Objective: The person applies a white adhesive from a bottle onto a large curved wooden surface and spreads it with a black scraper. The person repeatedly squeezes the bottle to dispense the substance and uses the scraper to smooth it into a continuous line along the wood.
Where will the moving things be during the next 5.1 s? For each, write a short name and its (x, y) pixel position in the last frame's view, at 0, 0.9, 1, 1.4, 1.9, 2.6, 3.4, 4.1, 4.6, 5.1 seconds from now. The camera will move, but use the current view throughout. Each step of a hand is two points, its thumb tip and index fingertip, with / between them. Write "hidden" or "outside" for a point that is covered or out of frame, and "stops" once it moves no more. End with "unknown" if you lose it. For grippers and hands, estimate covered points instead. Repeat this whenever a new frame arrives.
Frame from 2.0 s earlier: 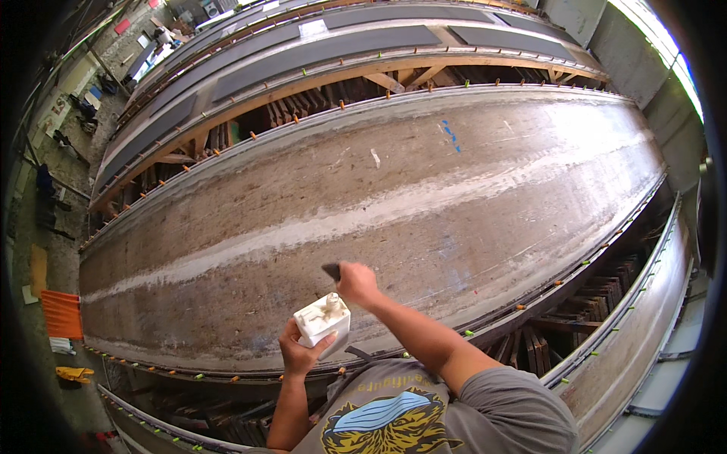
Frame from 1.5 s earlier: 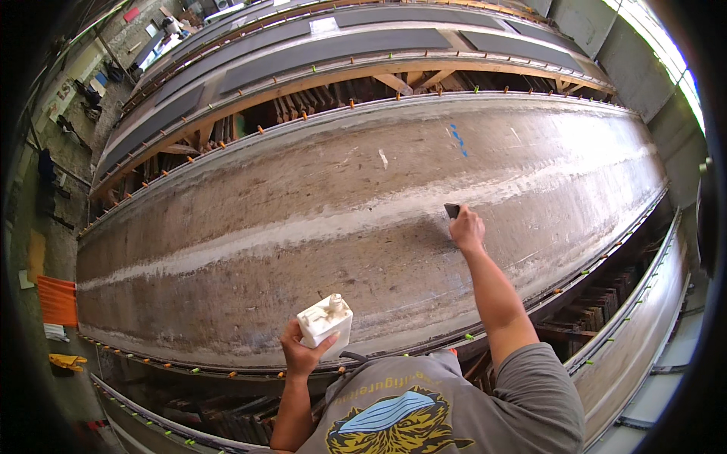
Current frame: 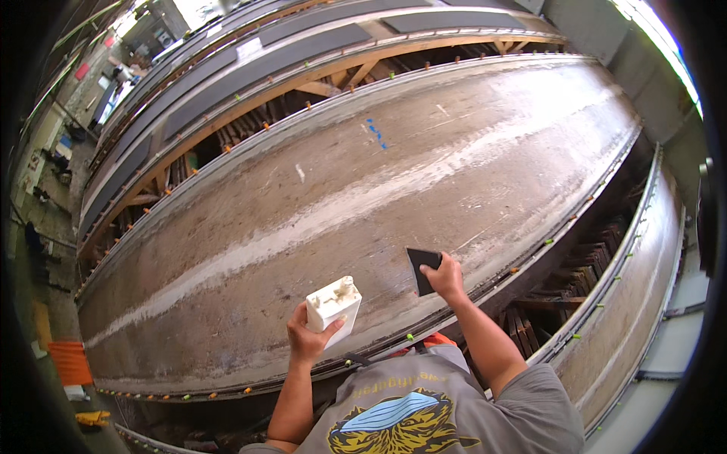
white plastic glue bottle: (334, 309) (450, 241) (449, 238) (441, 236) (436, 229) (410, 209) (344, 296) (335, 319) (322, 324) (320, 338)
black flat scraper: (424, 269) (506, 249) (507, 250) (504, 249) (505, 249) (497, 247) (431, 248) (403, 208) (339, 268) (444, 191)
left hand: (341, 320)/(322, 303) (462, 257)/(447, 236) (459, 254)/(446, 232) (449, 249)/(442, 231) (441, 239)/(437, 222) (420, 217)/(398, 196) (351, 304)/(329, 293) (344, 329)/(324, 317) (332, 336)/(311, 321) (329, 346)/(308, 335)
right hand: (423, 267)/(435, 260) (508, 248)/(511, 246) (507, 247)/(510, 246) (506, 247)/(509, 245) (507, 248)/(510, 246) (498, 244)/(504, 239) (431, 239)/(436, 235) (398, 213)/(400, 211) (338, 266)/(342, 254) (447, 196)/(448, 193)

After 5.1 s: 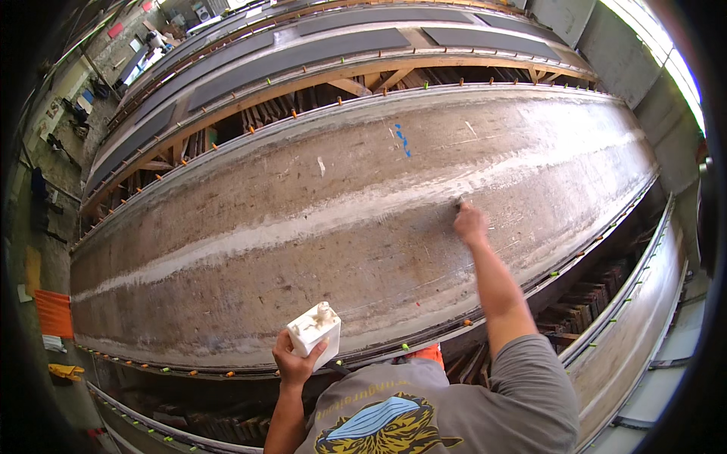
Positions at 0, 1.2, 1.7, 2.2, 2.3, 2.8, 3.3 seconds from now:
white plastic glue bottle: (316, 334) (336, 318) (307, 346) (319, 339) (333, 333) (428, 293) (454, 276)
black flat scraper: (460, 208) (471, 254) (360, 267) (454, 229) (485, 224) (426, 283) (520, 237)
left hand: (324, 343)/(304, 329) (344, 328)/(324, 310) (317, 356)/(293, 341) (328, 350)/(306, 333) (342, 344)/(321, 329) (439, 299)/(417, 289) (461, 286)/(441, 272)
right hand: (462, 213)/(463, 210) (472, 251)/(487, 240) (348, 277)/(347, 266) (459, 223)/(470, 219) (488, 218)/(494, 213) (436, 286)/(433, 276) (521, 236)/(529, 228)

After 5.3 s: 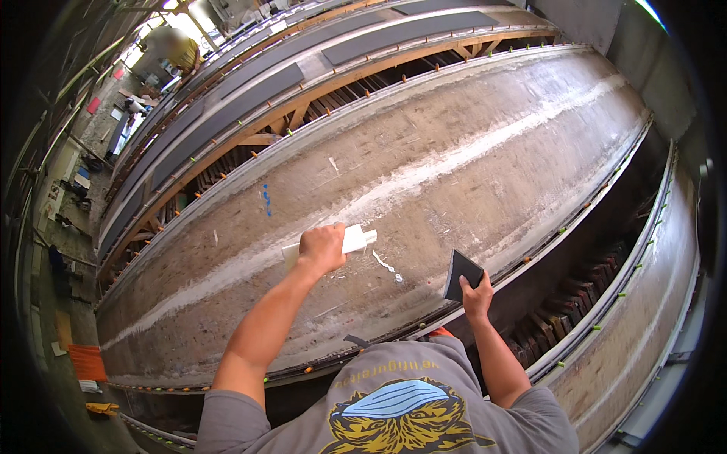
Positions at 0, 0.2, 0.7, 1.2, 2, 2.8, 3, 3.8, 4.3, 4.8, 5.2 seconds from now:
white plastic glue bottle: (336, 242) (340, 238) (301, 313) (253, 344) (311, 330) (329, 327) (317, 333) (283, 349) (294, 349) (325, 330) (369, 315)
black flat scraper: (462, 276) (462, 274) (407, 253) (315, 289) (400, 239) (403, 228) (333, 258) (333, 306) (355, 297) (456, 251) (457, 208)
left hand: (347, 256)/(336, 237) (347, 253)/(330, 233) (308, 319)/(291, 309) (260, 352)/(246, 344) (322, 341)/(301, 329) (341, 336)/(320, 329) (328, 343)/(306, 334) (293, 357)/(276, 348) (303, 359)/(286, 348) (337, 339)/(317, 332) (382, 322)/(359, 318)
right hand: (464, 277)/(473, 272) (464, 275)/(474, 269) (412, 266)/(416, 251) (318, 287)/(325, 274) (389, 246)/(391, 235) (394, 234)/(393, 221) (332, 266)/(331, 257) (336, 295)/(346, 282) (359, 290)/(368, 276) (458, 244)/(462, 236) (440, 213)/(441, 205)

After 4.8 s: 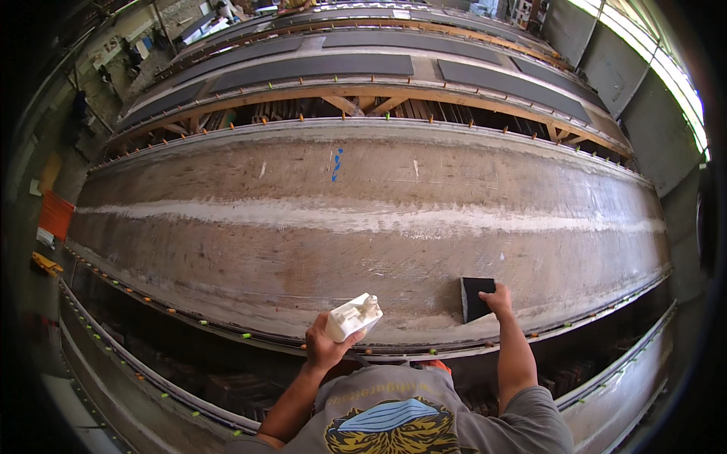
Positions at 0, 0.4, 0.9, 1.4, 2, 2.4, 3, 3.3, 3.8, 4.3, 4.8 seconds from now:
white plastic glue bottle: (353, 319) (403, 323) (412, 314) (417, 314) (404, 315) (415, 316) (423, 316) (410, 327) (371, 333) (334, 331) (315, 334)
black flat scraper: (476, 299) (494, 263) (440, 251) (485, 252) (435, 248) (514, 251) (475, 294) (525, 270) (398, 294) (435, 282) (403, 251)
left hand: (362, 333)/(342, 317) (412, 335)/(392, 321) (419, 327)/(400, 313) (424, 325)/(406, 314) (414, 327)/(394, 316) (423, 327)/(406, 313) (432, 325)/(415, 311) (419, 336)/(400, 324) (383, 341)/(360, 329) (345, 338)/(324, 327) (324, 343)/(305, 333)
right hand: (481, 294)/(487, 288) (479, 259)/(483, 253) (440, 250)/(450, 241) (476, 260)/(477, 254) (435, 245)/(446, 237) (514, 257)/(518, 247) (478, 293)/(485, 283) (526, 271)/(532, 265) (410, 303)/(411, 290) (428, 284)/(438, 268) (397, 258)/(403, 240)

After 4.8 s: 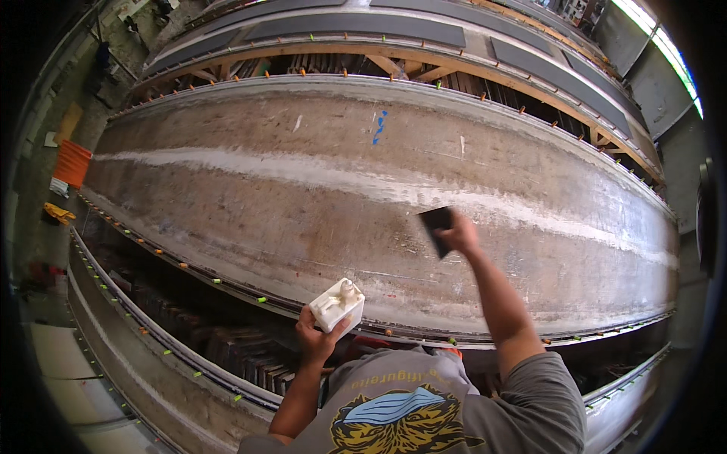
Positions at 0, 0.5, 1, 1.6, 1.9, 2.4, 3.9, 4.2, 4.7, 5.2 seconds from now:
white plastic glue bottle: (337, 308) (365, 293) (433, 299) (487, 302) (520, 293) (580, 287) (584, 277) (581, 274) (577, 234) (554, 261)
black flat scraper: (437, 229) (481, 247) (546, 251) (525, 274) (566, 281) (583, 306) (580, 309) (580, 310) (579, 308) (574, 286)
left hand: (346, 319)/(327, 305) (374, 306)/(357, 289) (440, 309)/(423, 291) (493, 311)/(481, 293) (523, 304)/(513, 283) (575, 303)/(574, 273) (582, 291)/(587, 274) (579, 287)/(584, 273) (577, 250)/(580, 230) (557, 269)/(548, 247)
right hand: (430, 236)/(438, 217) (477, 247)/(491, 237) (544, 246)/(555, 239) (529, 272)/(534, 259) (567, 284)/(575, 280) (584, 308)/(588, 309) (581, 312)/(583, 315) (581, 312)/(582, 316) (579, 311)/(582, 315) (567, 286)/(574, 279)

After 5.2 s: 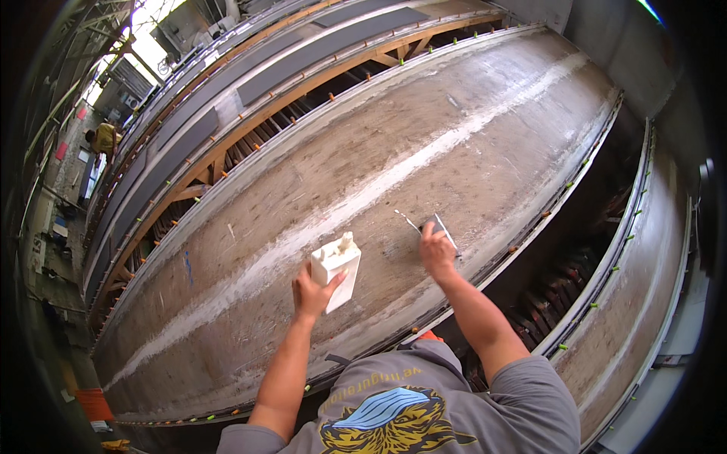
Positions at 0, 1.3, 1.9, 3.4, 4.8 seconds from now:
white plastic glue bottle: (336, 269) (281, 334) (292, 338) (325, 335) (330, 335)
black flat scraper: (440, 233) (343, 299) (372, 234) (371, 287) (451, 234)
left hand: (343, 274)/(321, 262) (288, 338)/(272, 325) (299, 341)/(282, 331) (333, 335)/(311, 329) (338, 339)/(317, 331)
right hand: (429, 241)/(432, 227) (353, 305)/(357, 291) (362, 240)/(363, 234) (382, 277)/(376, 272) (445, 234)/(452, 227)

